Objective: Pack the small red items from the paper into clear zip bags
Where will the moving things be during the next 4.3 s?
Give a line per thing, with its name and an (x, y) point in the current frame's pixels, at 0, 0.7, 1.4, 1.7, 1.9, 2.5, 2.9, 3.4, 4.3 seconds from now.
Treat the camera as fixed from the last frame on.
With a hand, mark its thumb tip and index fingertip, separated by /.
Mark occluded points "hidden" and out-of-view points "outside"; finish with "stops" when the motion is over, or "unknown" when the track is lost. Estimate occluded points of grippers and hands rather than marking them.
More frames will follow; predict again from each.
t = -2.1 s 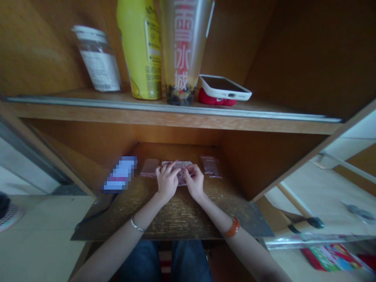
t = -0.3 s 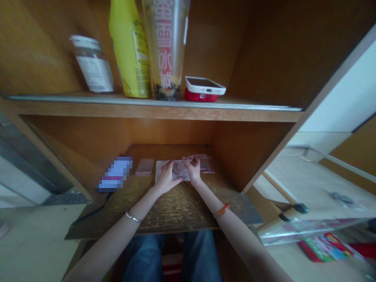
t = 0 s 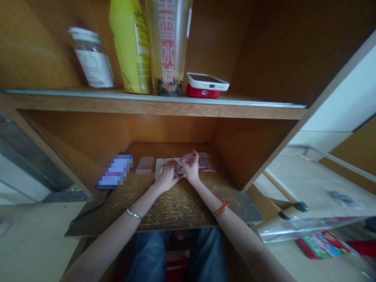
small clear zip bag: (184, 162) (183, 160) (179, 154) (177, 155) (175, 157) (180, 152) (179, 152) (178, 152) (174, 150)
left hand: (181, 175)/(177, 162) (175, 168)/(179, 164) (173, 161)/(175, 164) (174, 161)/(173, 157) (173, 159)/(170, 155) (172, 159)/(173, 159) (171, 158)/(172, 159) (172, 159)/(172, 161) (168, 157)/(169, 158)
right hand: (181, 158)/(192, 150) (177, 161)/(189, 148) (182, 159)/(181, 157) (181, 161)/(180, 159) stops

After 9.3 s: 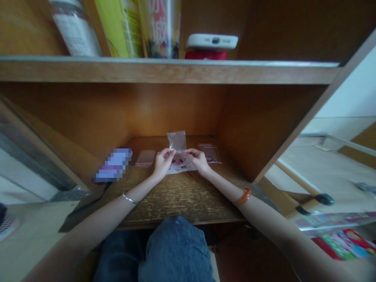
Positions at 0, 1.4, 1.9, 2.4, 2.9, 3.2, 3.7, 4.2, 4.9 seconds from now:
small clear zip bag: (177, 142) (181, 145) (180, 147) (174, 150) (176, 155) (178, 159) (180, 164) (180, 166) (174, 161)
right hand: (184, 153)/(183, 153) (179, 155)/(178, 158) (177, 157)/(178, 162) (177, 157)/(179, 169) (178, 156)/(177, 154) (177, 157)/(177, 160) (177, 156)/(180, 166) (177, 157)/(175, 163) (172, 167)/(176, 170)

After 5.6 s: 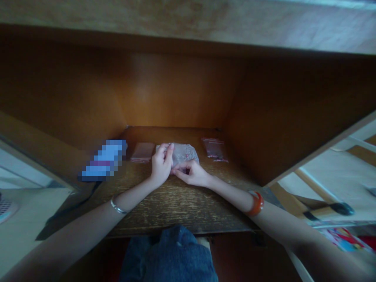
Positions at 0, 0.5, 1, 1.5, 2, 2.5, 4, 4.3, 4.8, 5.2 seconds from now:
small clear zip bag: (175, 157) (176, 155) (170, 151) (157, 145) (146, 154) (144, 155) (141, 152) stops
small clear zip bag: hidden hidden hidden (216, 151) (216, 151) (216, 150) (182, 150) (182, 152) (186, 161) (186, 160)
left hand: (173, 146)/(172, 151) (172, 144)/(172, 148) (170, 144)/(166, 142) (149, 152)/(144, 146) (132, 159)/(135, 158) (138, 151)/(142, 146) (175, 154)/(175, 151) (171, 154)/(176, 148) (176, 162)/(186, 153) (180, 161)/(186, 152)
right hand: (172, 173)/(172, 178) (172, 170)/(171, 175) (176, 160)/(183, 170) (163, 155)/(165, 161) (154, 161)/(156, 162) (208, 150)/(208, 147) (189, 149)/(189, 149) (186, 151)/(192, 154) (184, 158)/(178, 160) (184, 156)/(180, 155)

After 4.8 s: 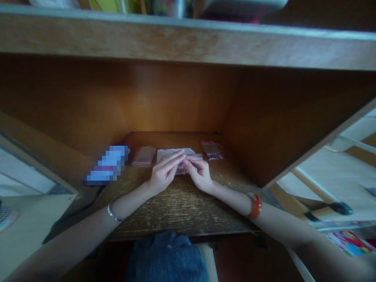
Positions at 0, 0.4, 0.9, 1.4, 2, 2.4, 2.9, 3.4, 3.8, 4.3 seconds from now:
small clear zip bag: (187, 164) (187, 163) (186, 163) (185, 161) (184, 159) (185, 157) (186, 152) (190, 151) (188, 153) (187, 153)
left hand: (177, 165)/(186, 156) (181, 164)/(187, 155) (179, 164)/(182, 162) (179, 163)/(183, 161) (175, 157)/(175, 156) (177, 160)/(183, 155) (178, 160)/(180, 153) (182, 164)/(180, 162) (182, 168)/(181, 153) (179, 165)/(181, 156)
right hand: (185, 161)/(179, 163) (185, 159)/(180, 158) (183, 164)/(181, 165) (182, 164)/(179, 168) (181, 163)/(182, 170) (180, 164)/(179, 170) (182, 153)/(179, 155) (188, 151)/(193, 143) (181, 161)/(193, 143) (179, 161)/(189, 143)

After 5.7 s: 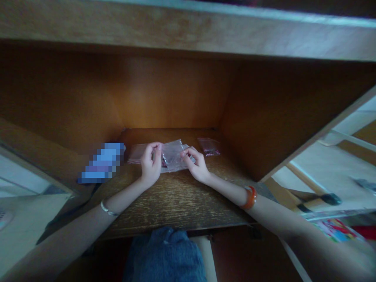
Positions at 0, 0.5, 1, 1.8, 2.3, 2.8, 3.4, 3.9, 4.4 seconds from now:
small clear zip bag: (173, 154) (173, 154) (181, 155) (182, 144) (180, 139) (177, 137) (176, 138) (178, 137) (179, 141)
left hand: (160, 147)/(161, 146) (165, 148)/(166, 151) (176, 156)/(175, 162) (175, 154)/(173, 158) (170, 150)/(169, 153) (169, 150)/(168, 150) (169, 149)/(168, 151) (172, 151)/(170, 151) (174, 154)/(175, 155)
right hand: (182, 153)/(181, 160) (181, 154)/(180, 160) (186, 148)/(186, 160) (178, 153)/(179, 160) (180, 152)/(181, 159) (182, 150)/(183, 153) (180, 152)/(180, 154) stops

